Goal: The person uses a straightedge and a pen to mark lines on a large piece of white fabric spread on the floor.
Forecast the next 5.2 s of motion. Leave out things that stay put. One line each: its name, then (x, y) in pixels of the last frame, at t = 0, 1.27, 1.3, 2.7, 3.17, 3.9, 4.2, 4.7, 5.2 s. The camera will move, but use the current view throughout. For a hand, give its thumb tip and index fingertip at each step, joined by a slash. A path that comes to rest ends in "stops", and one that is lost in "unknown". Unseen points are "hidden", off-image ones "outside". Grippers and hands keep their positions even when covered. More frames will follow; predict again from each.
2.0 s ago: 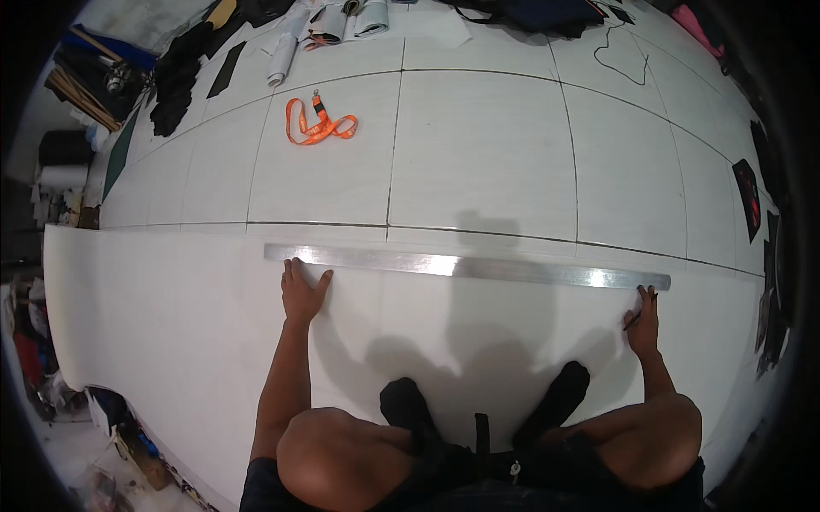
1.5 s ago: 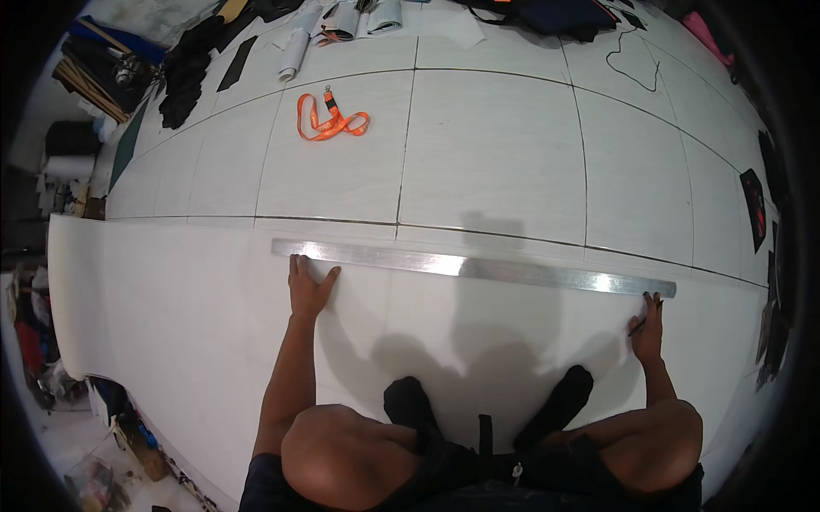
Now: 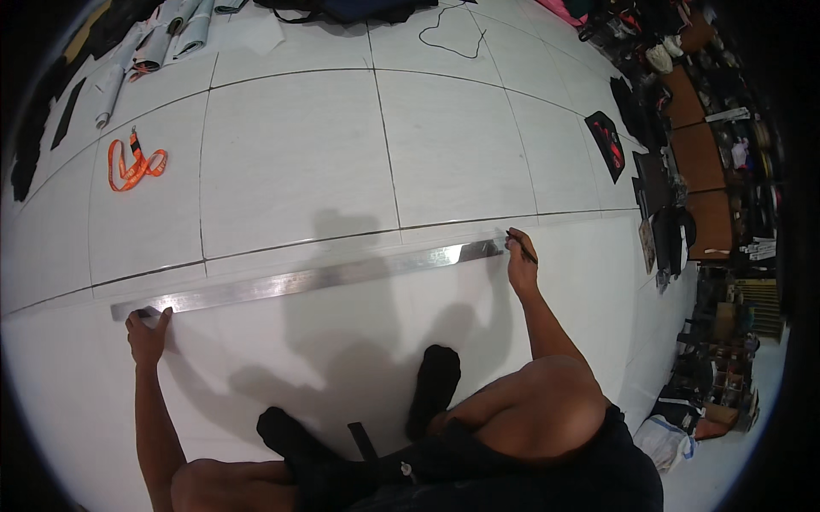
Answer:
long metal ruler: (327, 276) (302, 282) (300, 283) (230, 295) (289, 287) (297, 290) (271, 291) (235, 300) (239, 291)
black pen: (523, 248) (408, 243) (396, 244) (197, 280) (412, 253) (479, 232) (351, 257) (130, 296) (192, 193)
left hand: (167, 311)/(138, 312) (171, 316)/(139, 317) (171, 317)/(140, 318) (184, 313)/(143, 316) (179, 315)/(141, 317) (169, 321)/(135, 321) (174, 317)/(138, 318) stops
right hand: (510, 238)/(513, 227) (409, 252)/(415, 246) (396, 255)/(402, 249) (192, 289)/(192, 285) (393, 266)/(391, 258) (474, 241)/(479, 237) (346, 266)/(354, 258) (147, 304)/(149, 294) (185, 217)/(194, 214)

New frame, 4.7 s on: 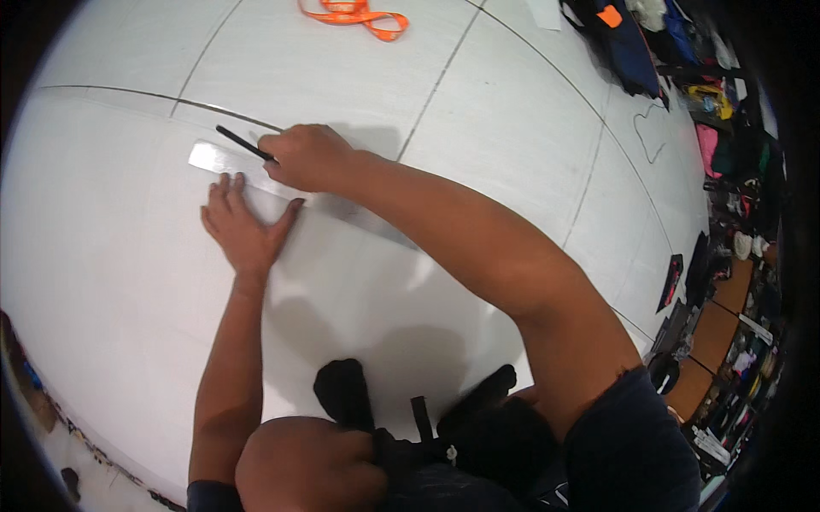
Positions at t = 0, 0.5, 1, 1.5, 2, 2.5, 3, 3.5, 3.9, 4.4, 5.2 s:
long metal ruler: (382, 229) (402, 225) (401, 222) (401, 220) (404, 227) (424, 239) (445, 245) (485, 283) (513, 294) (582, 335) (588, 332)
black pen: (245, 143) (444, 103) (261, 128) (261, 141) (494, 239) (581, 300) (528, 310) (576, 340) (546, 328) (561, 344) (554, 493)
right hand: (266, 168)/(273, 157) (420, 120)/(420, 120) (250, 144)/(251, 136) (252, 149)/(253, 142) (482, 246)/(474, 239) (574, 295)/(568, 295) (518, 316)/(526, 304) (565, 338)/(575, 333) (536, 332)/(550, 320) (555, 345)/(560, 335) (555, 487)/(553, 485)

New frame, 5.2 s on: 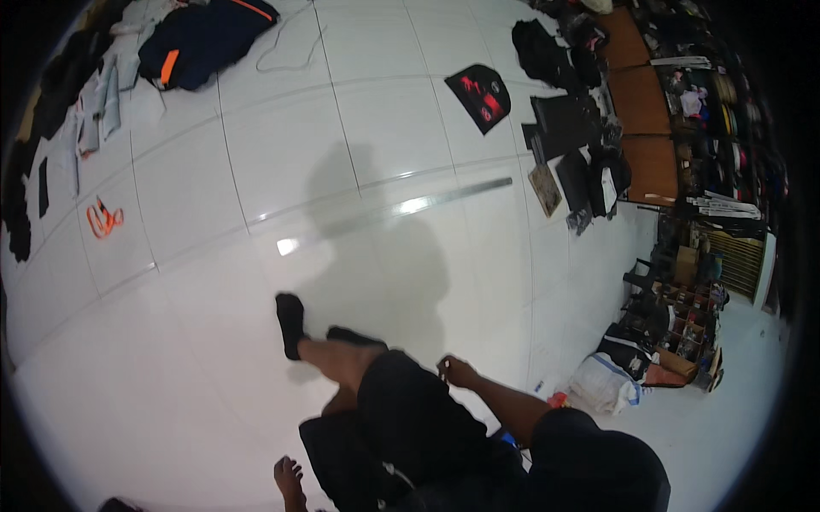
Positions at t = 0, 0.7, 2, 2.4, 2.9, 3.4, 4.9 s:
long metal ruler: (395, 211) (395, 211) (391, 209) (419, 204) (416, 197) stops
black pen: (445, 371) hidden (509, 187) (502, 202) (498, 188) (505, 190) (498, 187)
left hand: (286, 460)/(288, 459) (450, 486)/(445, 488) (330, 233)/(296, 234) (317, 244)/(287, 245) (317, 236)/(289, 235) stops
right hand: (435, 365)/(441, 364) (518, 257)/(519, 256) (501, 188)/(504, 181) (490, 202)/(496, 191) (486, 190)/(493, 180) (499, 190)/(504, 182) (488, 188)/(494, 178)

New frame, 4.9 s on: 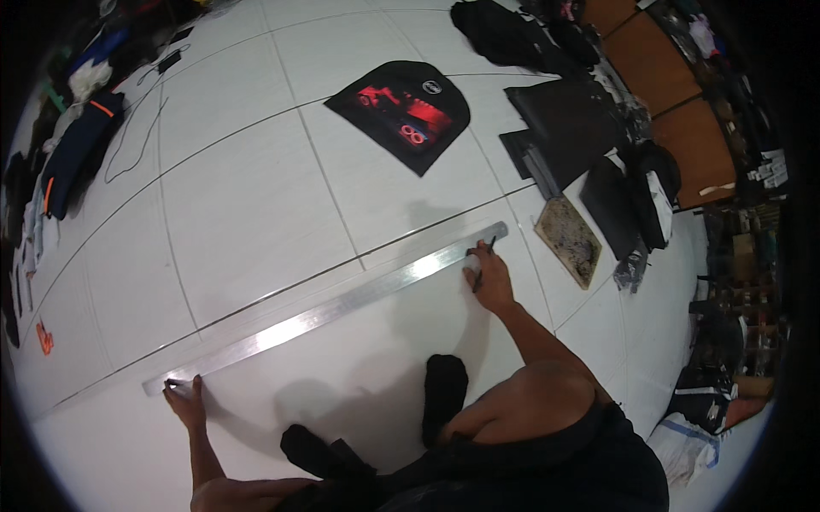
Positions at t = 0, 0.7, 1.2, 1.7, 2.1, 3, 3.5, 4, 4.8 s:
long metal ruler: (340, 306) (305, 317) (295, 321) (294, 321) (295, 322) (327, 306) (323, 309) (306, 316) (290, 323)
right hand: (467, 271)/(473, 250) (480, 262)/(478, 242) (481, 259)/(481, 239) (481, 259)/(481, 239) (480, 261)/(481, 242) (469, 270)/(472, 248) (469, 268)/(475, 245) (474, 263)/(478, 241) (486, 253)/(487, 232)

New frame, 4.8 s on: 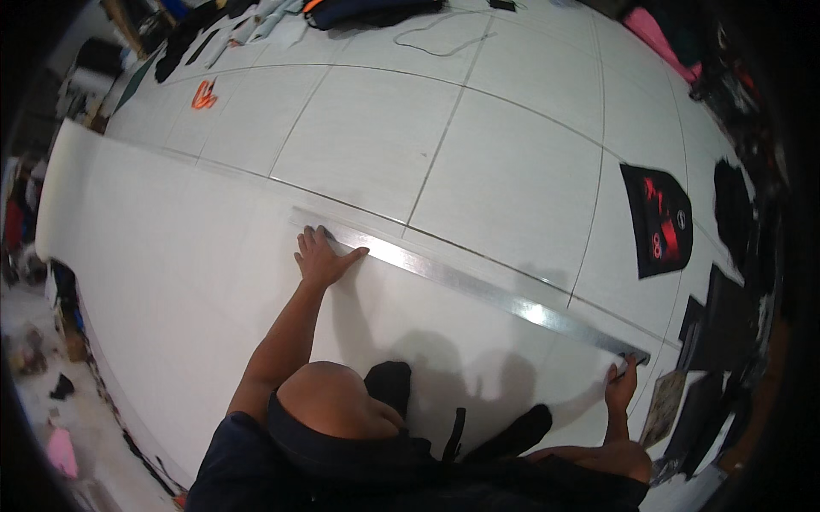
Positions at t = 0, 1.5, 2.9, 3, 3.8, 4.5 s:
long metal ruler: (477, 289) (445, 274) (495, 306) stops
black pen: (623, 372) (345, 220) (655, 354) (657, 355) (652, 348) (599, 327)
left hand: (364, 253)/(318, 227) (373, 263)/(322, 228) (345, 251)/(309, 222) stops
right hand: (621, 367)/(634, 353) (341, 222)/(342, 219) (648, 347)/(644, 348) (650, 347)/(645, 349) (649, 341)/(646, 348) (591, 326)/(590, 324)

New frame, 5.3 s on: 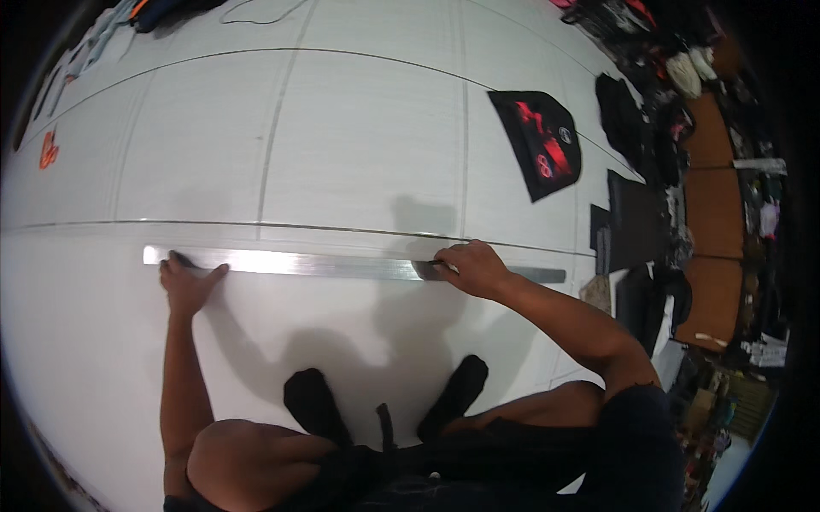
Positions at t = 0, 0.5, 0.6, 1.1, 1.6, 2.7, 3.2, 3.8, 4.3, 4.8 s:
long metal ruler: (361, 266) (324, 262) (323, 262) (319, 263) (333, 267) (411, 267) (419, 275) (385, 278) (462, 207) (536, 343)
black pen: (442, 264) (218, 243) (188, 242) (188, 228) (396, 250) (505, 278) (495, 278) (525, 289) (570, 285) (588, 453)
left hand: (224, 270)/(169, 253) (238, 272)/(177, 254) (239, 272)/(178, 254) (239, 273)/(177, 256) (230, 272)/(172, 255) (202, 262)/(170, 234) (220, 357)/(188, 287) (392, 354)/(377, 313) (407, 392)/(382, 353) outside
right hand: (442, 268)/(446, 263) (238, 253)/(245, 246) (208, 249)/(216, 243) (189, 240)/(192, 237) (389, 262)/(385, 255) (496, 285)/(499, 274) (484, 289)/(492, 281) (496, 320)/(517, 304) (538, 297)/(560, 295) (566, 456)/(579, 459)

